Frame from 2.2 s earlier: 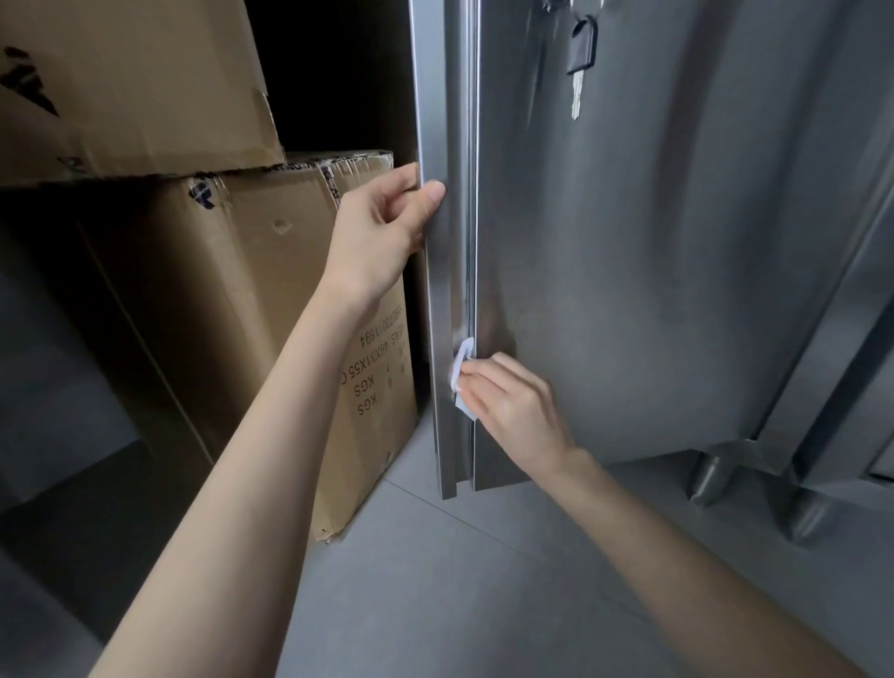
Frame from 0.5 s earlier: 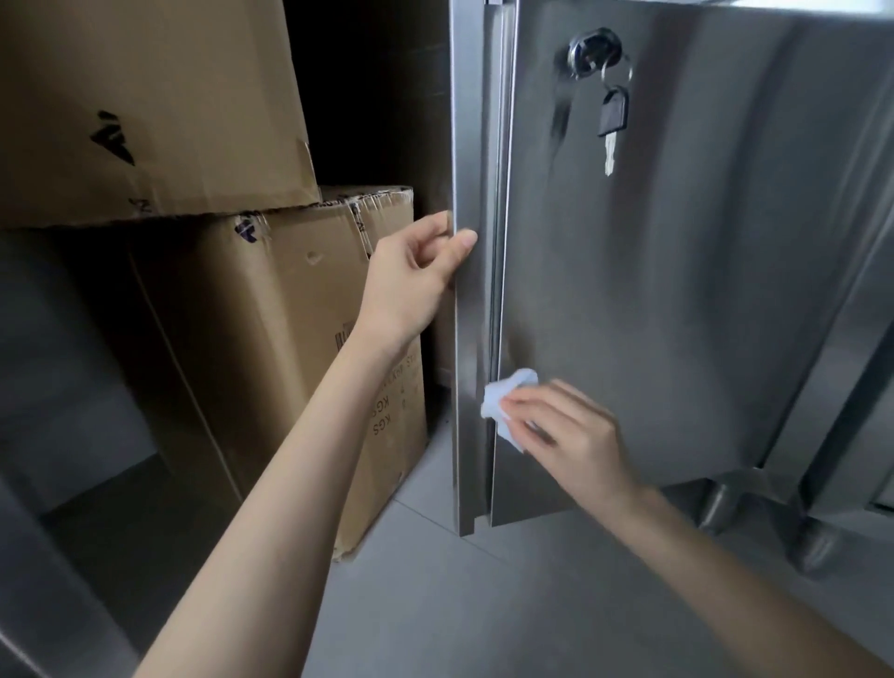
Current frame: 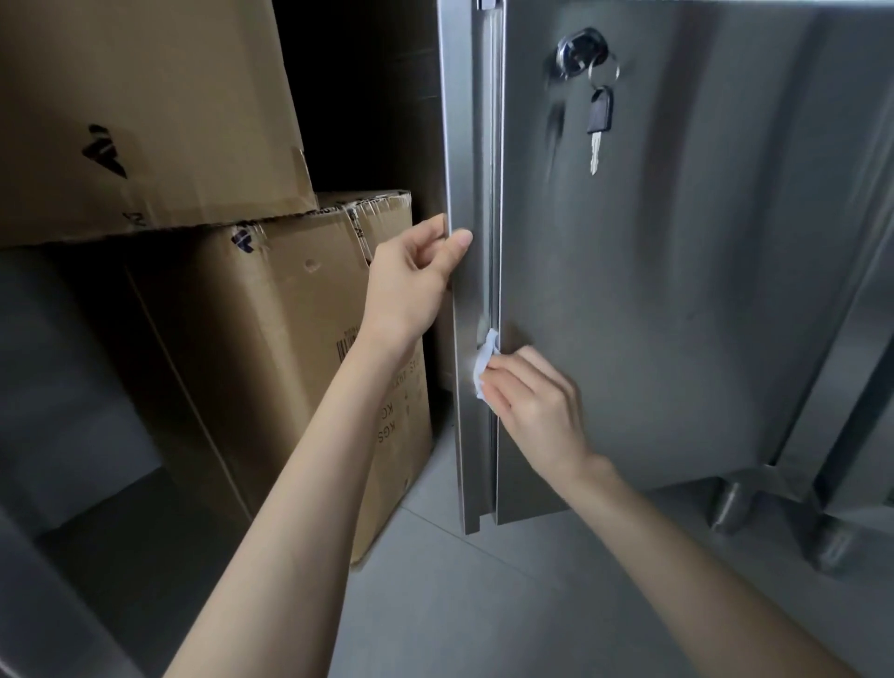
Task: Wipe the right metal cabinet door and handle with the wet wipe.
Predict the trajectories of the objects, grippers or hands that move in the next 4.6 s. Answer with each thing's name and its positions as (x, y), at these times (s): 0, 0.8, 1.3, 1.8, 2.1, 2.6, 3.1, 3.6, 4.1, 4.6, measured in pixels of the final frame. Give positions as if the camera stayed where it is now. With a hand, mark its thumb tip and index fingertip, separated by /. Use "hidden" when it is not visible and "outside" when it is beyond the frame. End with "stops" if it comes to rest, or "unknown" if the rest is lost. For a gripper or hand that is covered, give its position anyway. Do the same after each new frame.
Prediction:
white wet wipe: (486, 362) (487, 425) (491, 316) (485, 488) (527, 514) (620, 391) (668, 346) (677, 331) outside hidden
small hinged steel cabinet door with keys: (659, 249) (660, 257) (647, 255) (638, 230) (632, 219) (652, 245) (656, 249) (673, 241) (689, 153) (689, 153)
left hand: (464, 236)/(455, 229) (468, 234)/(456, 224) (464, 232)/(455, 222) (452, 232)/(441, 234) (451, 271)/(434, 250) (534, 326)/(546, 274) (556, 308)/(568, 253) (567, 316)/(590, 254) (692, 66)/(720, 20) unknown
right hand: (495, 363)/(493, 380) (497, 412)/(502, 447) (496, 323)/(489, 344) (491, 482)/(501, 508) (534, 509)/(542, 525) (634, 399)/(633, 398) (677, 352)/(677, 345) (685, 338)/(685, 331) outside unknown

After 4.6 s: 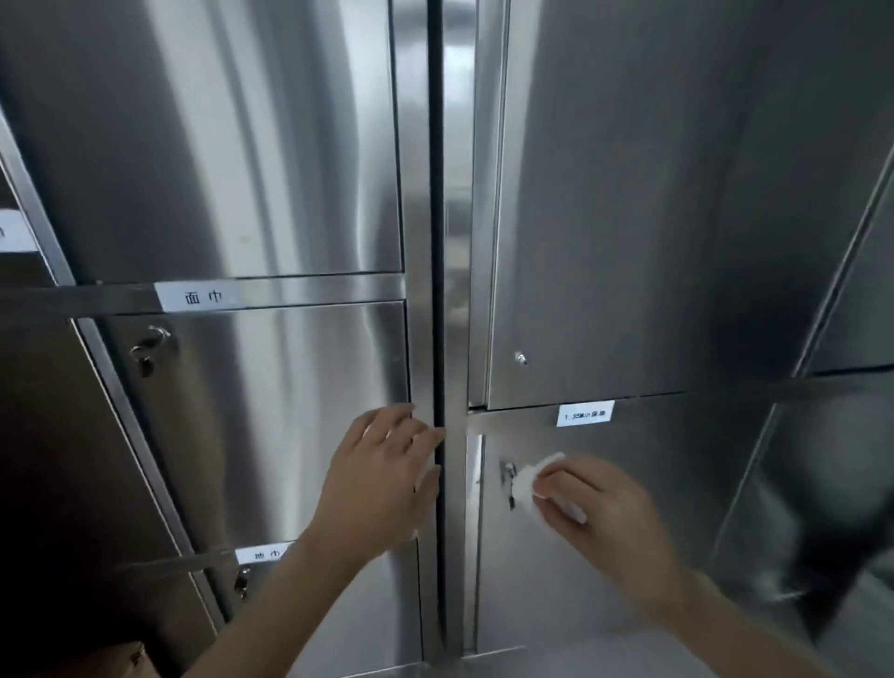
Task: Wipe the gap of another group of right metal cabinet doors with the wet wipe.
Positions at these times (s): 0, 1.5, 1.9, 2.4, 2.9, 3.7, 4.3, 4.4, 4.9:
white wet wipe: (536, 484) (606, 182) (607, 170) (654, 136) (670, 20) outside outside outside outside
large sliding steel cabinet door: (670, 182) (670, 182) (666, 167) (713, 166) (766, 136) (797, 137) (788, 116) (786, 116) (785, 107)
left hand: (429, 472)/(437, 441) (459, 224)/(468, 206) (491, 226)/(497, 177) (545, 233)/(554, 190) (629, 102)/(618, 59) (639, 107)/(641, 80) (640, 104)/(648, 70) (640, 104)/(649, 69) (634, 103)/(639, 72)
right hand: (542, 501)/(545, 495) (614, 192)/(618, 184) (616, 178)/(620, 169) (660, 141)/(663, 136) (676, 26)/(678, 23) outside outside outside outside

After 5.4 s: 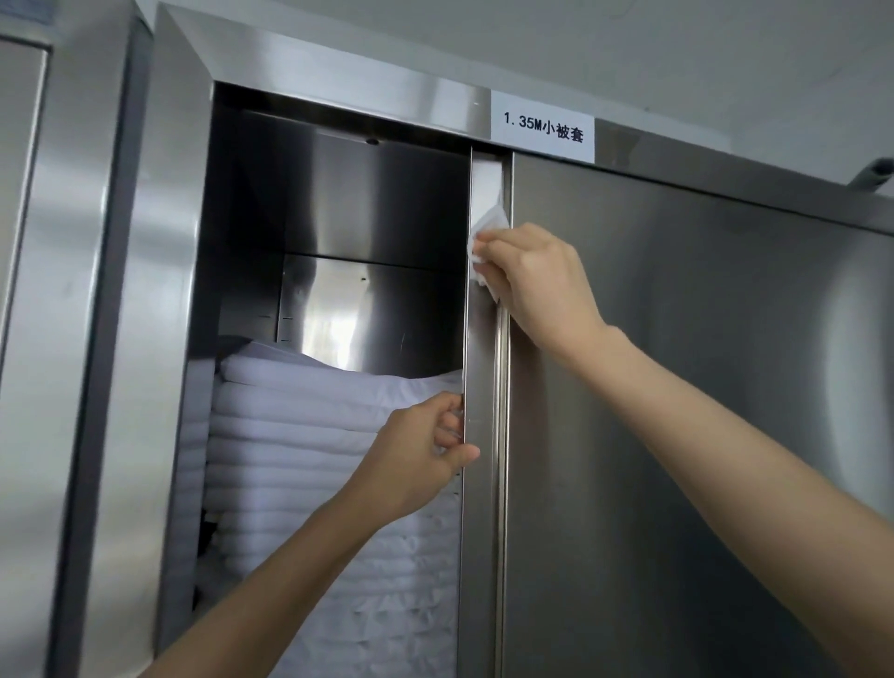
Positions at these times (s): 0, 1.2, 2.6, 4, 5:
white wet wipe: (487, 240) (467, 440) (479, 571) (470, 602) outside
large sliding steel cabinet door: (691, 454) (684, 472) (686, 529) (674, 545) (685, 555)
left hand: (476, 442)/(481, 407) (445, 261)/(443, 235) (487, 334)/(531, 288) (483, 434)/(533, 416) (481, 564)/(531, 537)
right hand: (485, 254)/(481, 248) (475, 454)/(463, 449) (487, 583)/(478, 567) (464, 605)/(468, 589) outside

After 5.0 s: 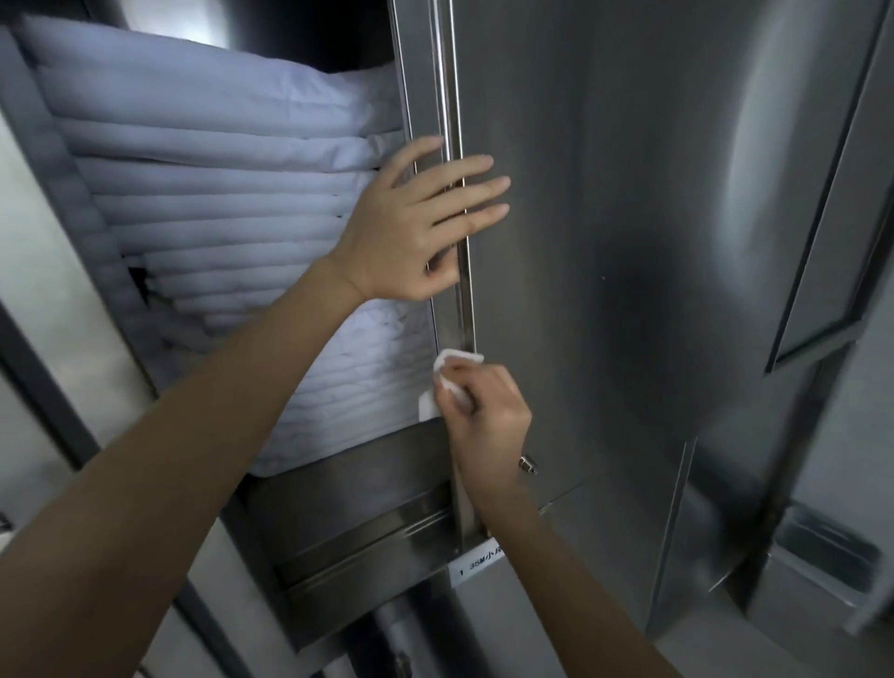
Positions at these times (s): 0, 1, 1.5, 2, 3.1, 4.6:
white wet wipe: (446, 379) (463, 489) (469, 407) (459, 305) (476, 531) (444, 419)
large sliding steel cabinet door: (636, 189) (632, 233) (632, 225) (628, 234) (622, 249) (623, 231)
left hand: (445, 235)/(492, 204) (449, 264)/(494, 226) (448, 250)/(491, 227) (455, 245)/(487, 222) (454, 356)/(493, 323) (444, 335)/(481, 305)
right hand: (446, 374)/(444, 377) (457, 487)/(458, 476) (474, 421)/(465, 406) (455, 313)/(445, 297) (489, 561)/(470, 537) (448, 424)/(445, 415)

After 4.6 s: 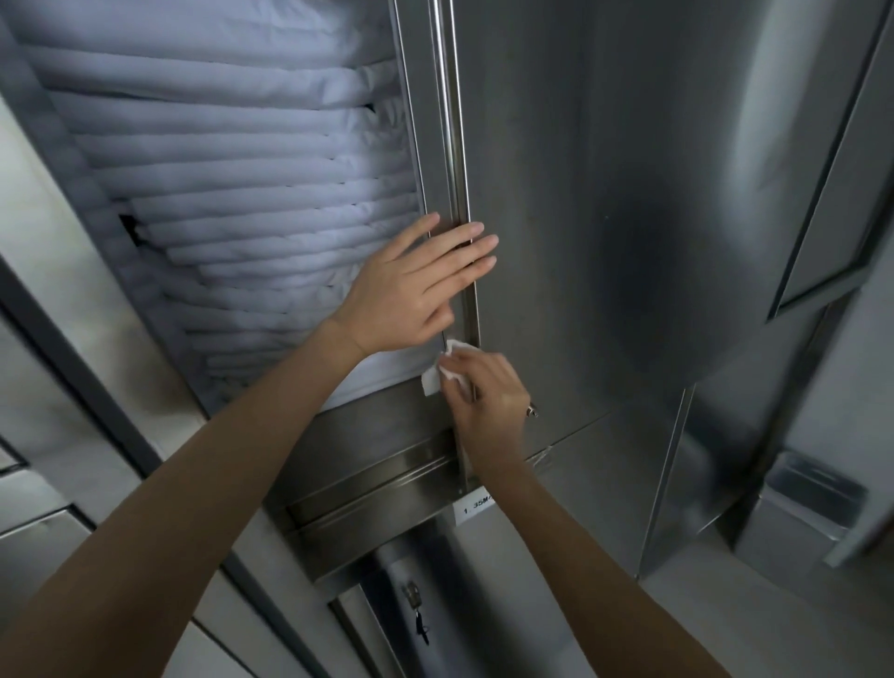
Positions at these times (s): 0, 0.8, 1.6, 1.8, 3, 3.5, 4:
white wet wipe: (446, 365) (485, 478) (391, 547) (382, 555) (454, 603) (477, 602) (445, 618)
large sliding steel cabinet door: (629, 168) (583, 171) (441, 208) (431, 210) (435, 390) stops
left hand: (443, 277)/(481, 247) (384, 308)/(425, 259) (234, 389)/(254, 312) (223, 390)/(250, 313) outside/(368, 624) (393, 668)/(401, 592) outside/(373, 623)
right hand: (450, 370)/(447, 360) (478, 495)/(471, 481) (393, 563)/(380, 550) (383, 575)/(370, 561) (462, 593)/(451, 590) (486, 597)/(472, 591) (449, 621)/(438, 613)

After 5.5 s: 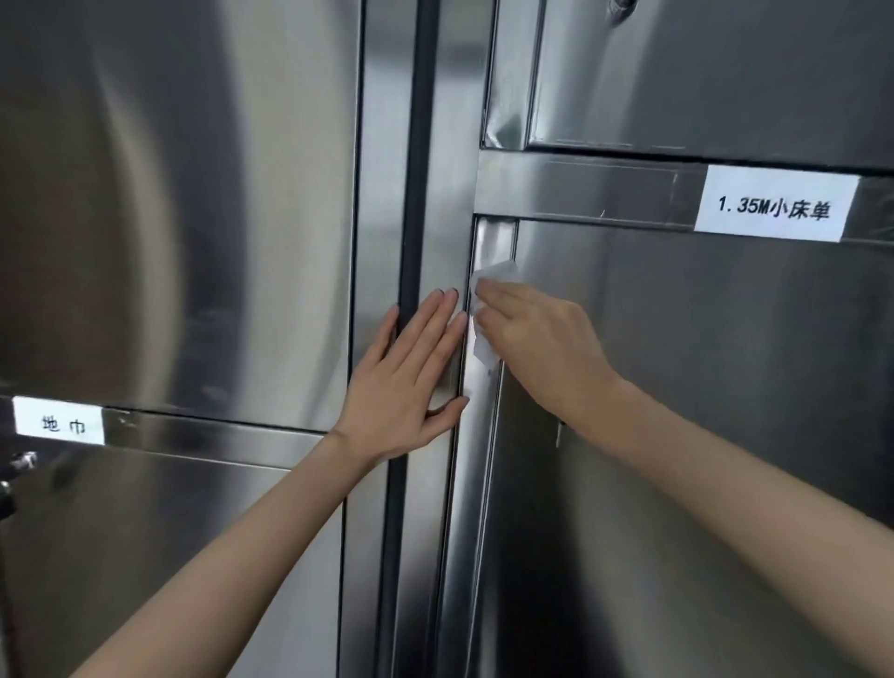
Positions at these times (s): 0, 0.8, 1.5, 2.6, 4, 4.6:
white wet wipe: (489, 308) (482, 340) (486, 302) (466, 497) (455, 539) (453, 640)
left hand: (467, 379)/(457, 304) (449, 377)/(443, 304) (430, 400)/(431, 333) (418, 429)/(436, 375) (407, 514)/(419, 457) (424, 552)/(427, 494)
right hand: (493, 317)/(481, 313) (496, 352)/(500, 350) (491, 302)/(491, 296) (490, 485)/(490, 498) (452, 530)/(458, 538) (453, 626)/(463, 641)

